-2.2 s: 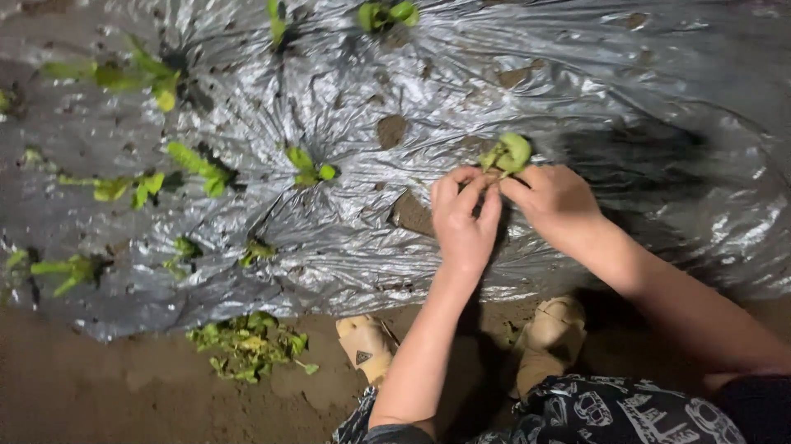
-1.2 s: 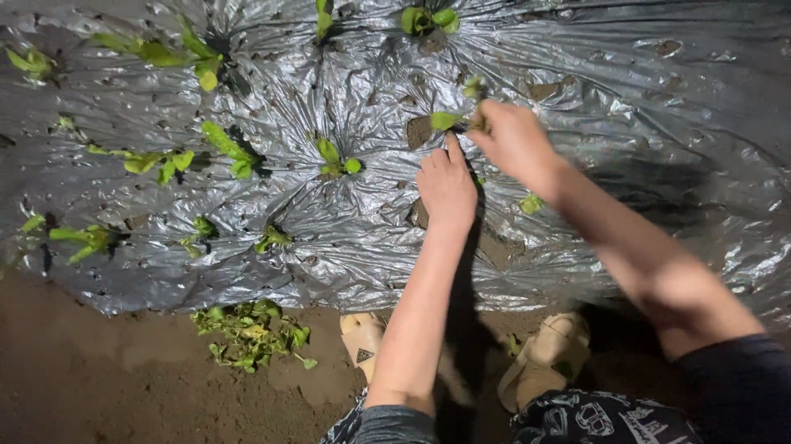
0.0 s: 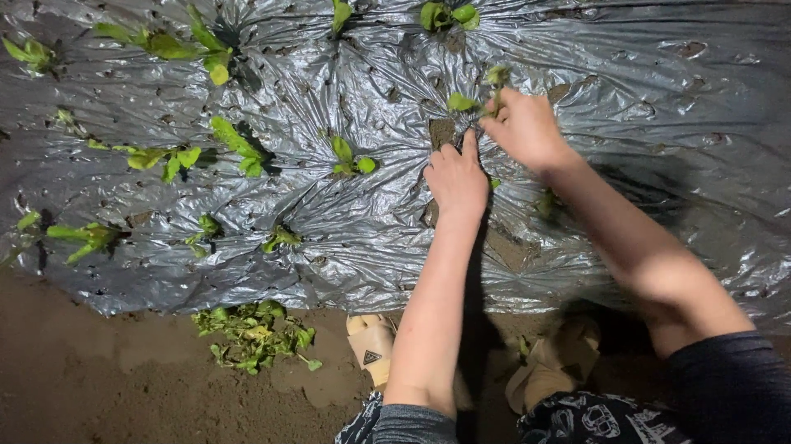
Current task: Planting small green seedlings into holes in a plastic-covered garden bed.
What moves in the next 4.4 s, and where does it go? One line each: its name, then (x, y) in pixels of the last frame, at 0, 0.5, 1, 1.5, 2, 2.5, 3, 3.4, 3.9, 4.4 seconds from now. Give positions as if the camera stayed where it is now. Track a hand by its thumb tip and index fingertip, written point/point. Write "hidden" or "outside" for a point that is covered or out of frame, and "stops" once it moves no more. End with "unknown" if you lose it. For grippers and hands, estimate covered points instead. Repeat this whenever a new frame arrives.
green seedling with wilted leaves: (482, 99) (473, 117) (451, 141) (465, 136) (464, 144) stops
small round-leaved green seedling: (546, 203) (546, 203) (546, 203) (546, 203) (543, 202) (546, 212) (476, 211) (380, 220) (378, 232) (381, 225)
left hand: (469, 157)/(467, 135) (458, 167)/(459, 147) (457, 171)/(454, 167) (460, 161)/(459, 148) (480, 206)/(475, 184) (472, 256)/(480, 235) (389, 282)/(388, 251) (364, 261)/(367, 241) (369, 256)/(369, 243) (373, 250)/(373, 246)
right hand: (484, 129)/(489, 120) (473, 140)/(473, 131) (469, 149)/(467, 144) (479, 147)/(483, 122) (540, 201)/(544, 191) (542, 200)/(535, 188) (499, 227)/(485, 205) (382, 243)/(377, 221) (384, 235)/(386, 225) (391, 223)/(387, 218)

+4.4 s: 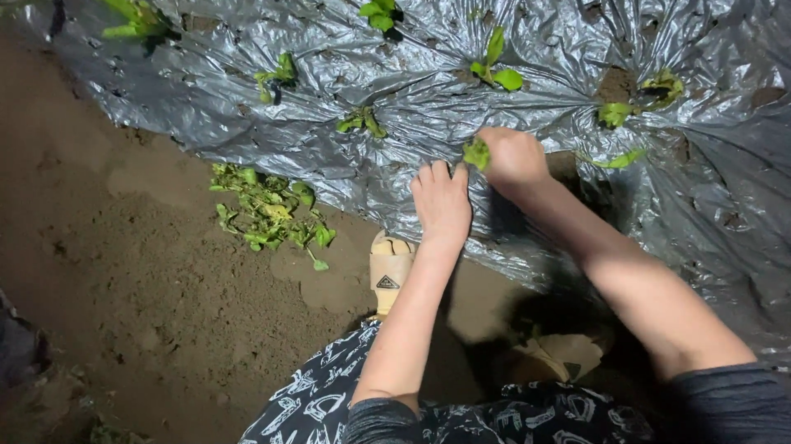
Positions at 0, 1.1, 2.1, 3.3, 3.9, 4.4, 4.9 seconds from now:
small round-leaved green seedling: (476, 153) (458, 166) (463, 170) (480, 172) stops
long green seedling with a broad leaf: hidden hidden hidden (265, 239) (252, 246) (256, 203) (593, 243)
left hand: (459, 177)/(460, 172) (448, 187)/(456, 186) (350, 250)/(355, 255) (272, 256)/(253, 246) (237, 263)/(234, 257) (241, 226)/(244, 222) (602, 239)/(599, 232)
right hand: (486, 156)/(484, 148) (472, 168)/(476, 167) (474, 176)/(470, 157) unknown

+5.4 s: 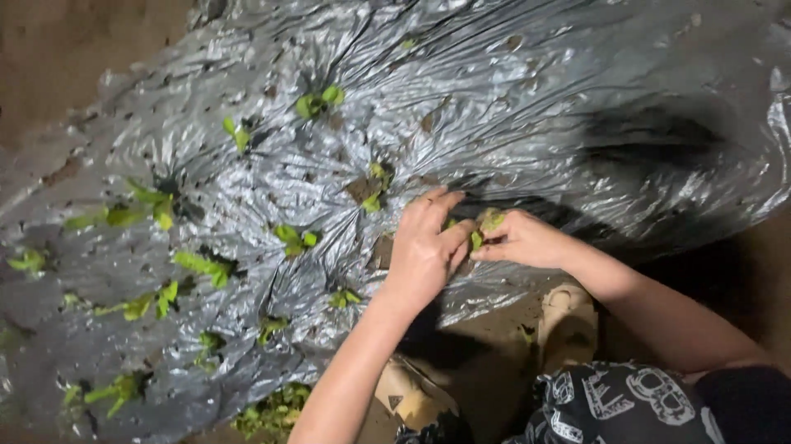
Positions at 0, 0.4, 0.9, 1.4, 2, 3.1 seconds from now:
long green seedling with a broad leaf: (482, 229) (516, 97) (418, 33) (404, 56) (412, 37) (410, 85)
left hand: (471, 232)/(471, 225) (444, 129)/(429, 96) (426, 93)/(408, 67) (431, 92)/(429, 90) (426, 96)/(412, 57) (424, 105)/(390, 74)
right hand: (472, 258)/(484, 256) (505, 101)/(509, 92) (421, 49)/(419, 38) (422, 37)/(413, 38) (421, 39)/(415, 32) (413, 69)/(420, 69)

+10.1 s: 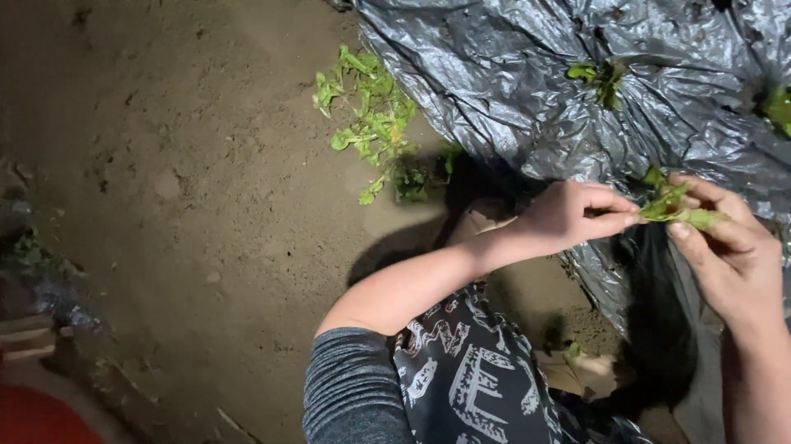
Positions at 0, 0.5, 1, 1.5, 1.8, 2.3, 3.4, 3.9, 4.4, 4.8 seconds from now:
small leafy green seedling: (675, 207) (770, 290) outside outside outside outside outside outside outside outside
left hand: (630, 221)/(635, 214) (720, 285)/(720, 275) outside outside outside outside outside outside outside outside
right hand: (672, 226)/(668, 209) outside outside outside outside outside outside outside outside outside

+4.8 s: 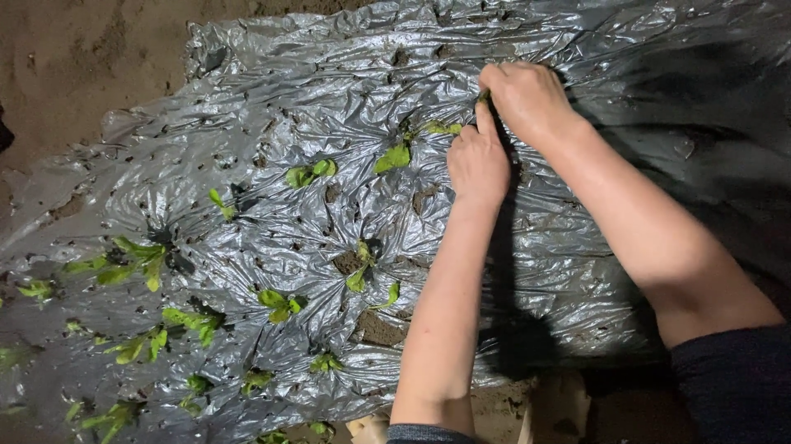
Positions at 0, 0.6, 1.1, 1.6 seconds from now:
small leafy green seedling: (486, 94) (500, 90) (491, 103) (504, 105)
right hand: (498, 90)/(489, 83) (501, 116)/(491, 79) (496, 109)/(494, 105) (526, 118)/(524, 90)

